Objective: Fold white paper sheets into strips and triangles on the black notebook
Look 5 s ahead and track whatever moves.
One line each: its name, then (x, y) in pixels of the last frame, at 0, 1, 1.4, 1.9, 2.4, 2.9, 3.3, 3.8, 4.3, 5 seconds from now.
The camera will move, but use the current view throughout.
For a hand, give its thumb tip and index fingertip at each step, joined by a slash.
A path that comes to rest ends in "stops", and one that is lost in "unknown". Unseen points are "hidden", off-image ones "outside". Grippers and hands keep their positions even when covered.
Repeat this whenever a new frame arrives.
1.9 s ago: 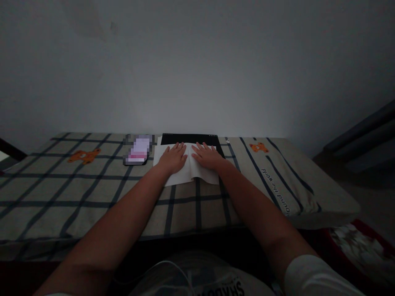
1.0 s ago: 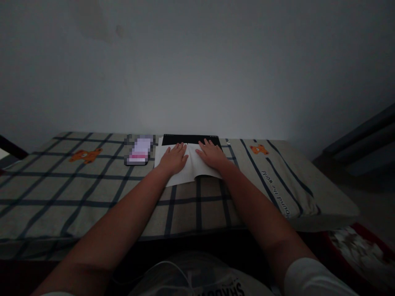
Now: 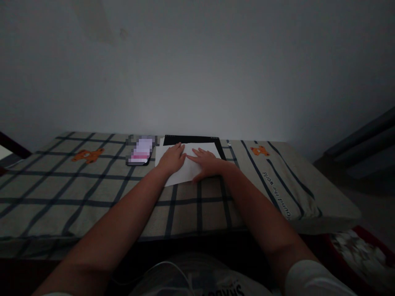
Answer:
white paper sheet: (188, 163) (189, 147) (197, 147) (198, 145) (200, 158) (199, 156) (195, 154) (195, 155) (197, 158) (195, 159)
left hand: (185, 154)/(185, 146) (184, 144)/(183, 137) (185, 143)/(174, 130) (182, 141)/(180, 140) (188, 148)/(186, 145) (177, 135)/(184, 139) (186, 147)/(187, 147) (187, 147)/(187, 148) (188, 149)/(189, 151) (188, 150)/(187, 152)
right hand: (193, 183)/(187, 155) (206, 143)/(201, 141) (219, 131)/(215, 130) (220, 133)/(214, 130) (209, 140)/(205, 137) (205, 144)/(204, 142) (206, 140)/(204, 142) (208, 139)/(208, 143) (210, 139)/(212, 143) (210, 137)/(211, 142)

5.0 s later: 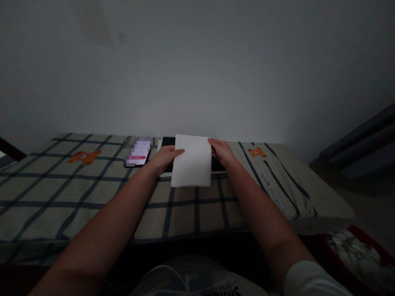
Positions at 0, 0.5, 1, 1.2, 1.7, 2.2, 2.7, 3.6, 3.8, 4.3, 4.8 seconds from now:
white paper sheet: (193, 160) (192, 156) (191, 148) (193, 148) (191, 142) (192, 141) (191, 136) (185, 132) (184, 135) (193, 147) (194, 151)
left hand: (186, 151)/(185, 153) (183, 147)/(182, 150) (182, 147)/(179, 151) (182, 145)/(180, 149) (180, 145)/(177, 148) (181, 146)/(178, 149) (180, 145)/(178, 148) (176, 142)/(173, 145) (176, 142)/(173, 146) (181, 148)/(178, 152) (183, 148)/(179, 154)
right hand: (208, 139)/(209, 144) (204, 143)/(205, 147) (205, 142)/(205, 145) (205, 143)/(206, 146) (206, 143)/(205, 145) (207, 143)/(206, 144) (206, 144)/(206, 146) (203, 146)/(205, 149) (202, 147)/(206, 151) (206, 142)/(207, 147) (208, 139)/(208, 143)

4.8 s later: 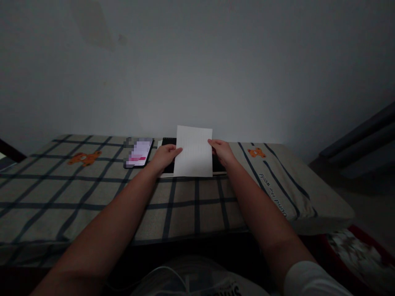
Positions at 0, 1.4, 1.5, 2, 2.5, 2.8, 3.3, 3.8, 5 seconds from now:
white paper sheet: (194, 152) (195, 155) (194, 153) (198, 150) (187, 155) (187, 153) (188, 153) (194, 153) (191, 163)
left hand: (183, 149)/(179, 155) (184, 151)/(179, 157) (183, 150)/(178, 156) (182, 148)/(177, 139) (192, 148)/(190, 141) (188, 147)/(189, 141) (185, 148)/(186, 142) (182, 142)/(192, 141) (180, 145)/(181, 145)
right hand: (208, 140)/(208, 143) (212, 136)/(214, 144) (211, 137)/(213, 144) (212, 135)/(215, 142) (191, 150)/(188, 149) (195, 147)/(191, 145) (203, 142)/(205, 140) (208, 137)/(209, 142) (208, 145)/(208, 145)

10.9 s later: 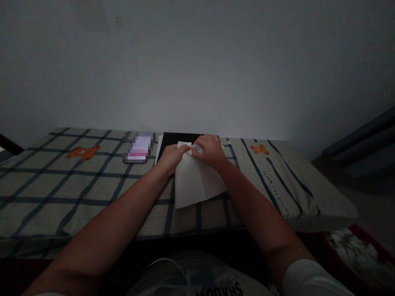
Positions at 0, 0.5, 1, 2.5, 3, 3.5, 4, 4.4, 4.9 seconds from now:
white paper sheet: (199, 175) (198, 175) (199, 177) (199, 176) (200, 178) (200, 177) (200, 174) (198, 167) (194, 156)
left hand: (190, 149)/(189, 151) (192, 149)/(190, 150) (193, 151)/(191, 152) (193, 150)/(191, 151) (193, 153)/(191, 154) (193, 150)/(191, 150) (192, 152)/(188, 148) (189, 146)/(183, 138) (179, 140)/(175, 134)
right hand: (193, 149)/(194, 149) (194, 151)/(194, 149) (195, 152)/(196, 152) (195, 152)/(195, 149) (195, 153)/(196, 153) (196, 152)/(196, 149) (198, 150)/(198, 147) (203, 144)/(202, 142) (211, 138)/(209, 141)

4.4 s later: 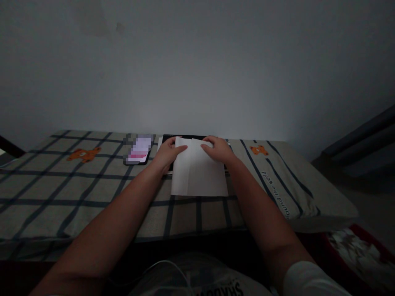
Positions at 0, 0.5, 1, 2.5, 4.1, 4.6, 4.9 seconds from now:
white paper sheet: (198, 168) (194, 157) (194, 158) (193, 156) stops
left hand: (188, 147)/(183, 139) (179, 141)/(175, 135) (179, 141)/(179, 140) (176, 140)/(175, 139) (179, 144)/(180, 142) stops
right hand: (202, 145)/(202, 143) (210, 139)/(209, 142) (211, 138)/(211, 143) (210, 137)/(209, 142) (209, 141)/(209, 144) stops

